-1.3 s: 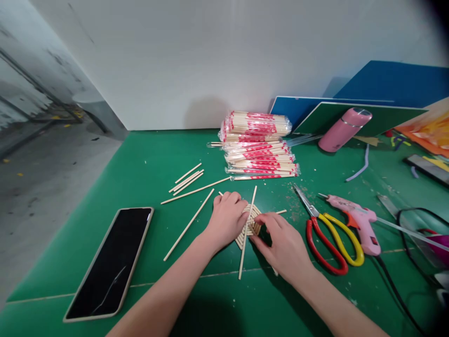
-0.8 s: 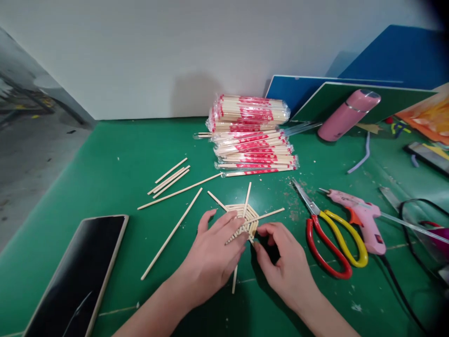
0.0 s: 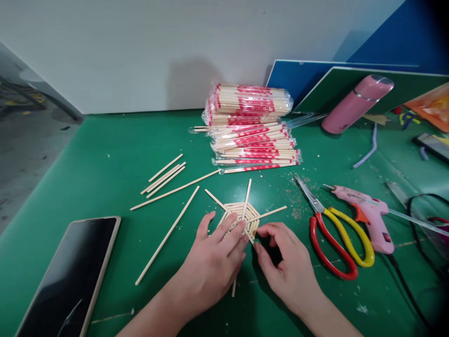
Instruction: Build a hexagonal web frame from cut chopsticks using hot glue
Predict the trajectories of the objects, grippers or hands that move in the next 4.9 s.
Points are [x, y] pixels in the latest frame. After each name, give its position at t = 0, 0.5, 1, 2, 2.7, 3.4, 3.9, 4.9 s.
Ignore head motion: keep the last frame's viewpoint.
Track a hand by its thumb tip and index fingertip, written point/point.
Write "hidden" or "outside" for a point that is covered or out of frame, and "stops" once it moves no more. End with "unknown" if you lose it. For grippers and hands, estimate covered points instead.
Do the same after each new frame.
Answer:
hexagonal chopstick web frame: [243, 222] [241, 224] [243, 225] [242, 227] [242, 228] [253, 241] [249, 268] [244, 245]
left hand: [245, 256]/[252, 241] [247, 261]/[251, 240] [245, 261]/[248, 244] [246, 263]/[248, 245] [221, 236]/[220, 228] [233, 246]/[232, 243] [225, 278]/[226, 268] unknown
right hand: [262, 246]/[258, 236] [260, 245]/[256, 232] [260, 248]/[255, 233] [259, 257]/[247, 244] [260, 256]/[261, 252] [272, 265]/[274, 272] [271, 300]/[274, 306] [301, 269]/[296, 263]

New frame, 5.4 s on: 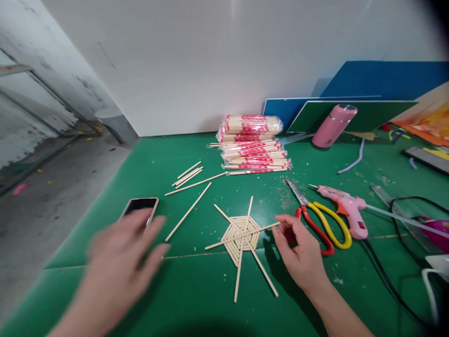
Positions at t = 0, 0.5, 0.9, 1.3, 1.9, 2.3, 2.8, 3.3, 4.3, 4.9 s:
long bare wooden chopstick: [189, 212] [189, 212] [189, 212] [189, 212] [189, 212] [189, 212] [189, 212] [189, 212] [193, 205] [175, 207]
left hand: [145, 279]/[147, 259] [248, 245]/[256, 219] [258, 227]/[269, 211] [259, 241]/[275, 222] [243, 239]/[262, 229] [256, 236]/[257, 237] [230, 220]/[241, 211] [236, 227]/[246, 220] [195, 204]/[188, 206] [178, 203]/[176, 209]
right hand: [276, 232]/[276, 221] [306, 223]/[302, 226] [290, 224]/[295, 242] [285, 235]/[292, 251] [264, 238]/[252, 245] [257, 250]/[244, 250] [323, 217]/[331, 198] [319, 221]/[321, 207] [281, 225]/[277, 209] [262, 241]/[251, 218]

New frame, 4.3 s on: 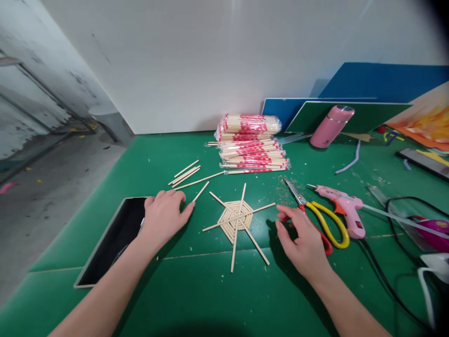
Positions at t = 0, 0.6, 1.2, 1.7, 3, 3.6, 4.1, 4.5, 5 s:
long bare wooden chopstick: [191, 204] [171, 205] [223, 229] [204, 226] [199, 240] [201, 232] [200, 233] [202, 229] [204, 227]
left hand: [192, 202]/[185, 205] [175, 202]/[173, 208] [226, 242]/[232, 231] [226, 221]/[231, 213] [227, 240]/[233, 234] [230, 233]/[234, 233] [231, 234]/[233, 235] [232, 232]/[233, 234] [234, 231]/[235, 230]
right hand: [280, 225]/[277, 209] [261, 240]/[250, 217] [270, 215]/[259, 208] [342, 198]/[330, 211] [262, 224]/[256, 216] [254, 230]/[247, 226] stops

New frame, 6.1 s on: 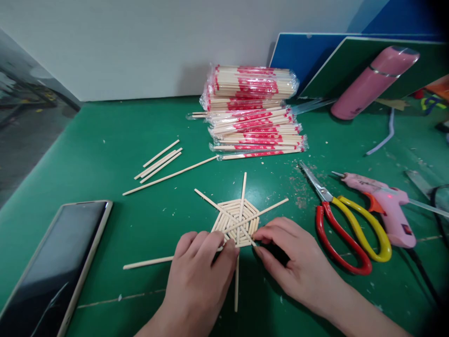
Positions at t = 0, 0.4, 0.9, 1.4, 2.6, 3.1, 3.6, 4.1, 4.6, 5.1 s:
long bare wooden chopstick: [185, 256] [185, 259] [184, 261] [182, 260] [185, 257] [175, 272] [140, 297] [133, 303] [166, 261] [171, 263]
scissors with red and yellow handles: [342, 218] [342, 218] [342, 218] [342, 218] [342, 218] [342, 218] [332, 215] [323, 239] [309, 278] [287, 272]
left hand: [233, 249]/[236, 250] [232, 249]/[236, 252] [233, 251]/[235, 258] [231, 251]/[233, 254] [231, 253]/[234, 256] [229, 263]/[234, 258] [194, 270]/[203, 267] [193, 267]/[205, 264] [217, 230]/[219, 232] [220, 238]/[224, 244]
right hand: [262, 249]/[254, 242] [262, 250]/[254, 243] [262, 250]/[260, 256] [260, 255]/[258, 262] [260, 253]/[258, 259] [319, 226]/[322, 209] [354, 226]/[351, 219] unknown

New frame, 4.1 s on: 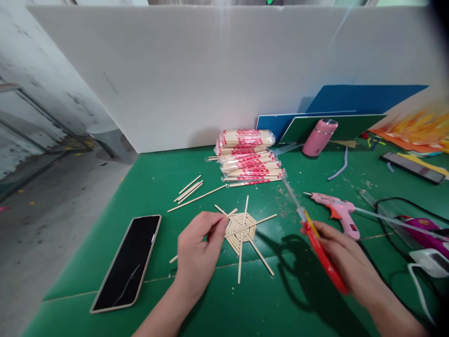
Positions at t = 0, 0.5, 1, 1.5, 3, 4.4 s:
long bare wooden chopstick: [206, 234] [212, 227] [215, 227] [216, 232] [236, 241] [230, 237]
scissors with red and yellow handles: [298, 235] [284, 252] [273, 252] [273, 252] [288, 263] [282, 261]
left hand: [225, 223]/[229, 224] [232, 213]/[233, 217] [234, 217]/[236, 220] [237, 223]/[241, 231] [260, 233]/[268, 239] [251, 230]/[256, 238]

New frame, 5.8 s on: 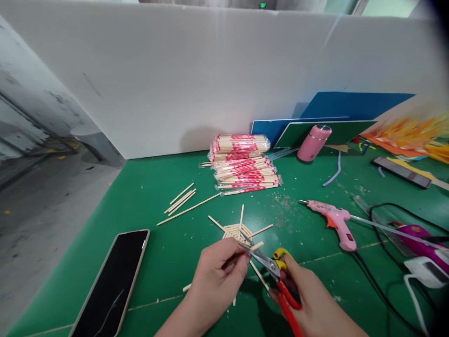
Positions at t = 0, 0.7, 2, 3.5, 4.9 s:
long bare wooden chopstick: [224, 266] [219, 266] [228, 271] [227, 271] [225, 250]
scissors with red and yellow handles: [281, 281] [279, 283] [283, 281] [282, 282] [274, 271]
left hand: [248, 254]/[254, 264] [242, 253]/[250, 265] [252, 257]/[253, 266] [253, 259]/[262, 272] [254, 231]/[250, 257]
right hand: [273, 291]/[275, 283] [269, 290]/[273, 286] [275, 296]/[275, 279] [273, 297]/[275, 283] [271, 279]/[274, 269]

